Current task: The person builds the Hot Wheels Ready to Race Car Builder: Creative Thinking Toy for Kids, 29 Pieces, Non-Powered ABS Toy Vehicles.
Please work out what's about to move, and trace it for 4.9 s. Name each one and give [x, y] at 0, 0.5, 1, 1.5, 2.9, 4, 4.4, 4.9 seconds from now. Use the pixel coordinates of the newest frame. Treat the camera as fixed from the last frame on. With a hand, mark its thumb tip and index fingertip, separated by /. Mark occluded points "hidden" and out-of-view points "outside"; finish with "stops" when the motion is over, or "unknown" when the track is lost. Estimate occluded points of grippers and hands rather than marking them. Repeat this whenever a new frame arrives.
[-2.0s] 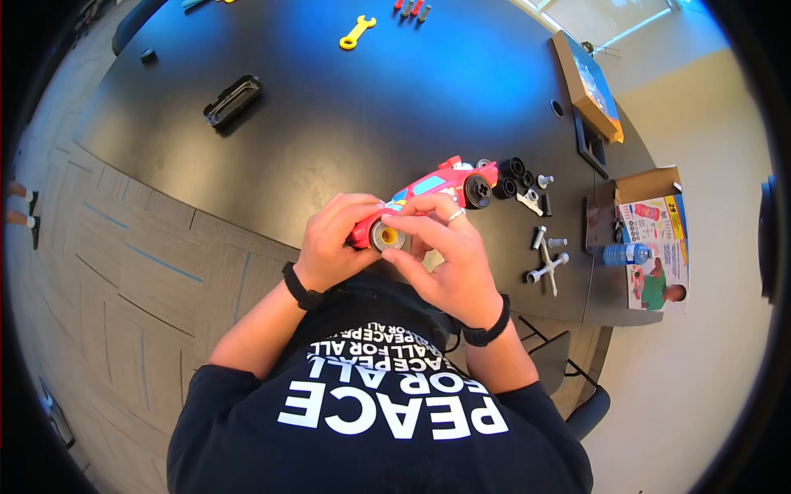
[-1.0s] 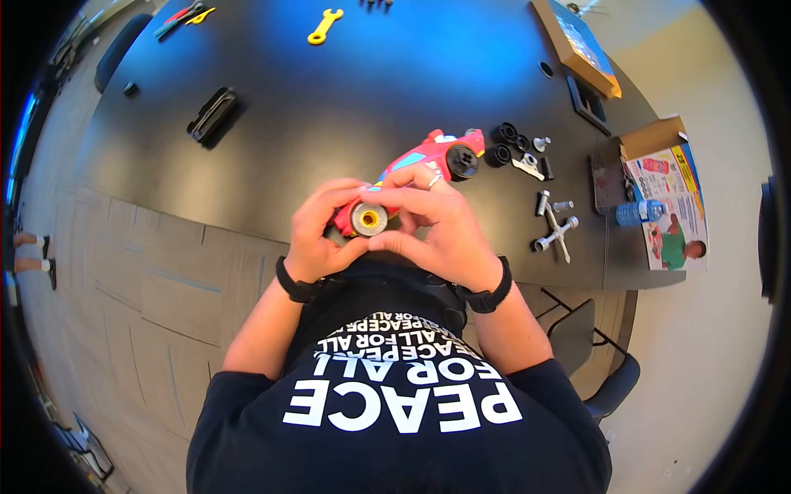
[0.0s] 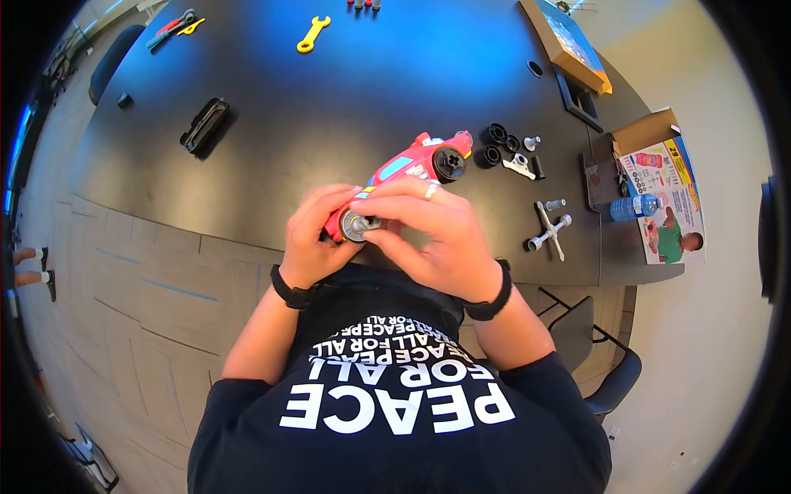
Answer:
red toy car: [402, 173] [402, 185] [386, 183] [373, 194] [362, 183] [396, 267] [384, 187] [321, 174]
gray cross wrench: [550, 231] [550, 231] [574, 229] [484, 250] [513, 222] [549, 223] stops
silver hubcap: [353, 225] [353, 226] [343, 226] [378, 247] [361, 241] [332, 329] [297, 160] hidden
gray bolt: [363, 224] [355, 224] [350, 225] [388, 248] [366, 243] [333, 337] hidden hidden
left hand: [370, 227]/[357, 187] [372, 228]/[355, 189] [355, 223]/[337, 181] [357, 235]/[353, 202] [340, 226]/[344, 196] [350, 295]/[352, 286] [323, 208]/[327, 167] [282, 189]/[311, 162]
right hand: [377, 228]/[364, 200] [553, 220]/[563, 208] [574, 244]/[577, 237] [513, 244]/[509, 234] [516, 227]/[522, 227] [479, 266]/[456, 206] [411, 276]/[436, 212] [438, 239]/[452, 184]

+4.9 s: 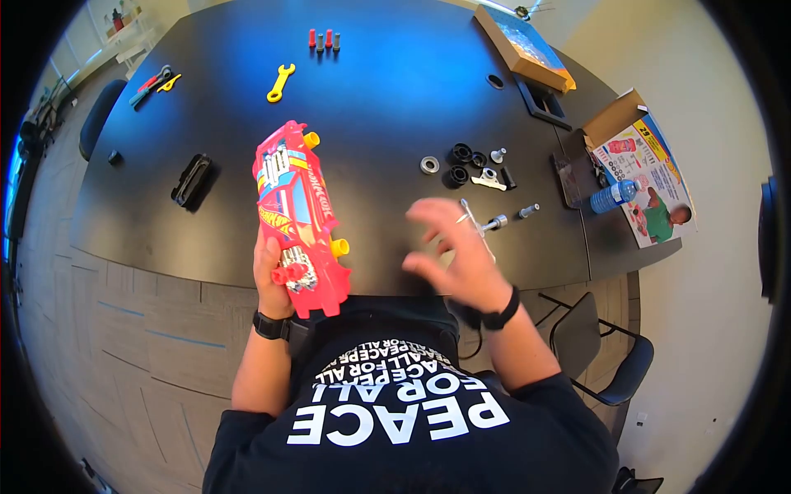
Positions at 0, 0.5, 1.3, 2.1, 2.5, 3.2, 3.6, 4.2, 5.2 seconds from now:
red toy car: [298, 216] [301, 221] [314, 238] [308, 239] [313, 243] [304, 254] [307, 255] [305, 254] [385, 284]
small black wheel: [456, 177] [457, 175] [378, 191] [346, 173] [352, 181] [339, 197] [337, 198] [337, 192] [424, 235]
silver hubcap: [429, 165] [429, 165] [429, 165] [429, 165] [419, 161] [369, 192] [355, 194] [356, 191] [433, 236]
left hand: [264, 234]/[289, 207] [253, 236]/[294, 214] [261, 249]/[303, 215] [253, 253]/[294, 223] [255, 255]/[294, 226] [242, 259]/[299, 244] [242, 257]/[292, 239] [249, 260]/[301, 238] [356, 292]/[370, 271]
right hand: [410, 262]/[414, 209] [453, 182]/[459, 154] [379, 214]/[381, 157] [437, 166]/[442, 142] [427, 158]/[421, 148] [375, 181]/[372, 168] [366, 186]/[372, 176] [352, 199]/[359, 168] [416, 250]/[439, 218]

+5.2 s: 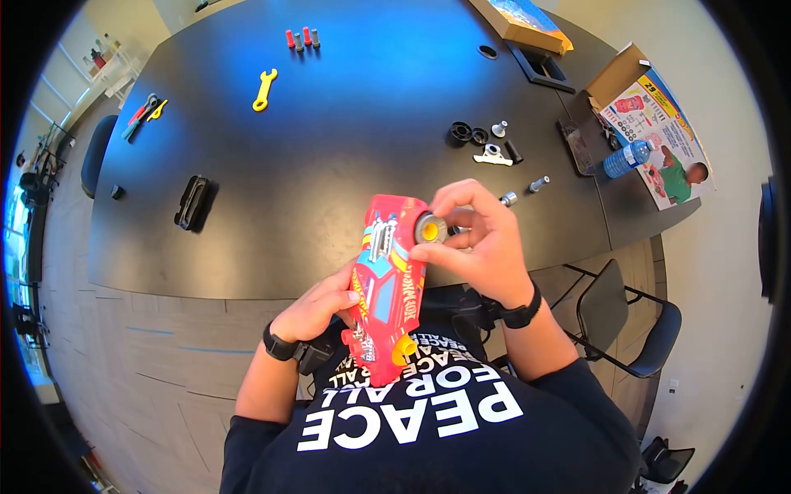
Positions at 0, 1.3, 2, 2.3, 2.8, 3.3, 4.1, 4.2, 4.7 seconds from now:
red toy car: [389, 284] [290, 245] stops
gray cross wrench: [508, 199] [508, 199] [508, 199] [508, 199] [508, 199] [499, 194] [488, 188] [479, 192] [381, 240]
small black wheel: [425, 227] [399, 218] [402, 224] [403, 227] [403, 225] [401, 226] [405, 229] stops
silver hubcap: [431, 230] [403, 219] [404, 224] [405, 227] [404, 225] [404, 226] [408, 228] stops
gray bolt: [539, 184] [539, 184] [540, 182] [540, 181] [540, 180] [413, 228] [406, 227] stops
left hand: [361, 295]/[378, 268] [396, 233]/[388, 197] [404, 241]/[390, 199] [402, 243]/[388, 202] [402, 242]/[388, 199] [402, 243]/[387, 202] [392, 242]/[386, 203] [391, 243]/[387, 204] [393, 244]/[386, 216]
right hand: [415, 247]/[435, 210] [398, 226]/[415, 207] [508, 137]/[499, 117] [498, 138]/[493, 120] [537, 180]/[539, 170] [411, 205]/[417, 206] [508, 194]/[507, 182] [516, 189]/[504, 175] [479, 206]/[445, 196]

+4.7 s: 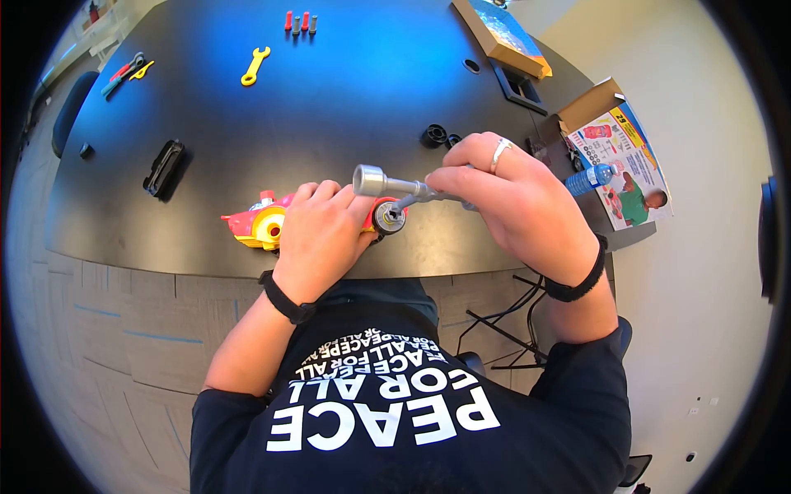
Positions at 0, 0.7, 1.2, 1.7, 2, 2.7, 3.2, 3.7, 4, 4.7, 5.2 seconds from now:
red toy car: [274, 221] [273, 220] [274, 222] [307, 209] [339, 185] [333, 164] [340, 182] [337, 192] [312, 203] [332, 196] [347, 192]
gray cross wrench: [423, 191] [410, 190] [498, 185] [500, 195] [491, 197] stops
small black wheel: [387, 219] [388, 217] [388, 218] [414, 198] [392, 156] [384, 131] [398, 153] [404, 158] stops
silver hubcap: [391, 217] [392, 217] [390, 217] [417, 197] [404, 167] [385, 124] [401, 151] [407, 157] stops
gray bolt: [393, 215] [394, 215] [392, 215] [420, 195] [411, 167] [396, 120] [413, 147] [413, 153] stops
large black wheel: [434, 136] [434, 136] [434, 136] [434, 136] [434, 136] [434, 136] [434, 136] [401, 153] [322, 216] stops
left hand: [371, 229]/[370, 200] [371, 227]/[375, 192] [370, 230]/[372, 192] [413, 262]/[416, 198] [305, 220]/[266, 153] [292, 187]/[269, 153] [309, 224]/[275, 203] [312, 228]/[276, 206] stops
right hand: [474, 192]/[447, 178] [417, 200]/[444, 180] [512, 184]/[515, 185] [503, 178]/[510, 167] [472, 150]/[477, 141] [495, 152]/[492, 143] [451, 146]/[460, 119] [400, 177]/[403, 132] [335, 227]/[318, 184] [333, 234]/[341, 174] [466, 146]/[471, 120]

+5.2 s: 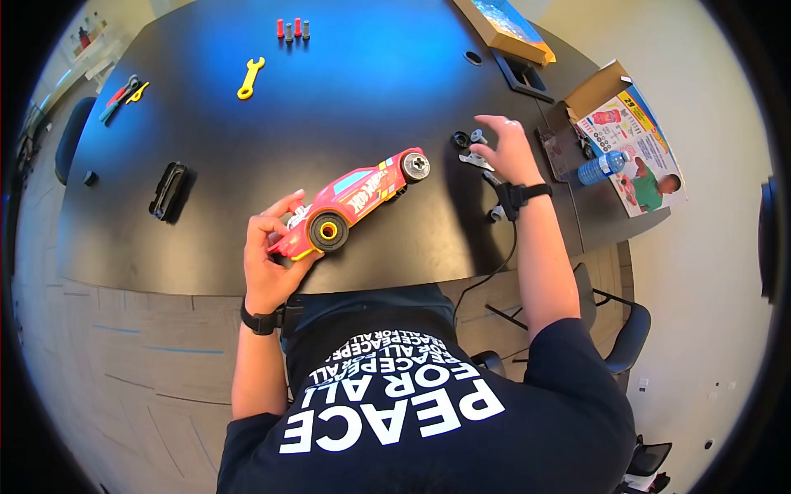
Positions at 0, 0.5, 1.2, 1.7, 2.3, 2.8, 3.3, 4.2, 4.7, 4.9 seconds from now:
red toy car: [352, 204] [349, 203] [350, 207] [316, 226] [334, 214] [312, 227] [344, 212] [343, 219] [355, 216] [359, 214]
small black wheel: [413, 167] [412, 169] [411, 171] hidden hidden [393, 178] hidden hidden [420, 187] [422, 187]
silver hubcap: [415, 165] [415, 167] [415, 170] [400, 169] [398, 172] [396, 175] [409, 176] [417, 183] [422, 186] [425, 186]
gray bolt: [418, 164] [418, 166] hidden hidden hidden [399, 174] hidden hidden [425, 186] [427, 185]
black hubcap: [460, 140] [469, 114] [420, 194] [334, 234] [339, 234] [329, 235] [330, 233] [336, 246] stops
black bolt: hidden hidden hidden hidden hidden hidden hidden [362, 219] [339, 244] [339, 246]
right hand: [473, 143]/[476, 116] [460, 126]/[462, 96] [430, 224]/[412, 161] [353, 248]/[304, 217] [347, 251]/[306, 205] [342, 244]/[315, 215] [390, 181]/[386, 137] [377, 221]/[363, 208] [454, 175]/[458, 149] [516, 192]/[524, 176]

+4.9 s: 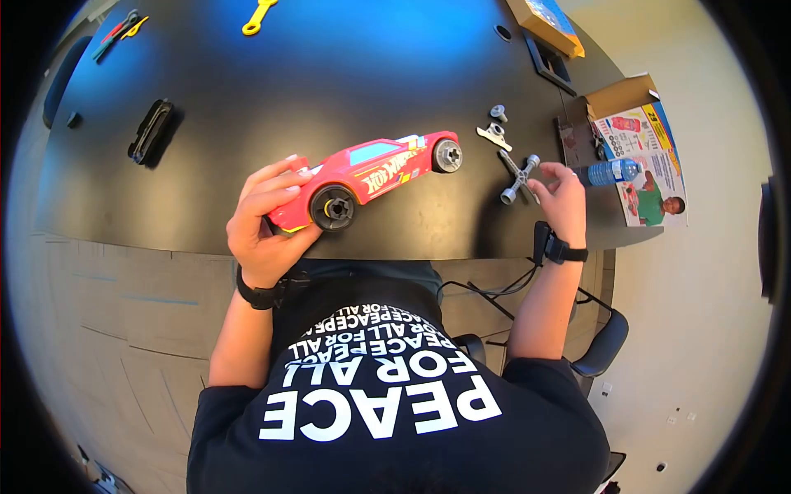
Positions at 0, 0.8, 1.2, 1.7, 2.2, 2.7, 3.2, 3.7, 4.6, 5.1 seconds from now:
red toy car: [368, 175] [361, 173] [353, 177] [364, 172] [339, 169] [327, 190] [333, 204] [300, 153] [314, 151] [314, 151]
gray cross wrench: [520, 178] [502, 205] [454, 226] [446, 237] [511, 181] [519, 183] stops
silver hubcap: hidden hidden hidden hidden hidden hidden hidden [355, 207] [340, 220] [340, 220]
gray bolt: hidden hidden hidden hidden hidden hidden hidden [354, 212] [337, 223] [337, 223]
small black wheel: [445, 156] [436, 145] [436, 144] [436, 144] [402, 110] [365, 109] [370, 127] [370, 136] [387, 157] [387, 157]
silver hubcap: [449, 156] [440, 145] [440, 145] [440, 145] [405, 107] [362, 102] [360, 119] [367, 128] hidden hidden
gray bolt: [451, 154] [444, 145] [444, 144] [445, 144] [408, 106] [361, 99] [358, 117] [368, 125] hidden hidden
large black wheel: [331, 207] [355, 207] [361, 213] [366, 212] [328, 200] [287, 197] [282, 215] [267, 110] [306, 93] [306, 93]
black hubcap: [334, 209] [360, 207] [365, 215] [370, 213] [332, 199] [282, 191] [275, 210] hidden hidden hidden
black bolt: [339, 209] [368, 207] [374, 214] [376, 213] [333, 197] [281, 190] [273, 208] hidden hidden hidden
chrome exhaust piece: [494, 135] [494, 135] [494, 135] [494, 135] [494, 135] [494, 135] [488, 126] [439, 177] [370, 192] [395, 224]
left hand: [327, 211]/[296, 182] [337, 215]/[308, 180] [339, 218]/[316, 189] [337, 216]/[320, 189] [330, 215]/[287, 190] [297, 227]/[273, 171] [288, 237]/[290, 185] [247, 119]/[265, 99] [306, 227]/[265, 179] [360, 239]/[277, 157]
right hand: [530, 179]/[541, 164] [542, 200]/[540, 185] [507, 237]/[494, 206] [460, 240]/[479, 198] [526, 160]/[526, 166] [529, 172]/[528, 182] [486, 127]/[496, 119] [439, 182]/[433, 164] [374, 197]/[380, 165] [400, 217]/[404, 151]

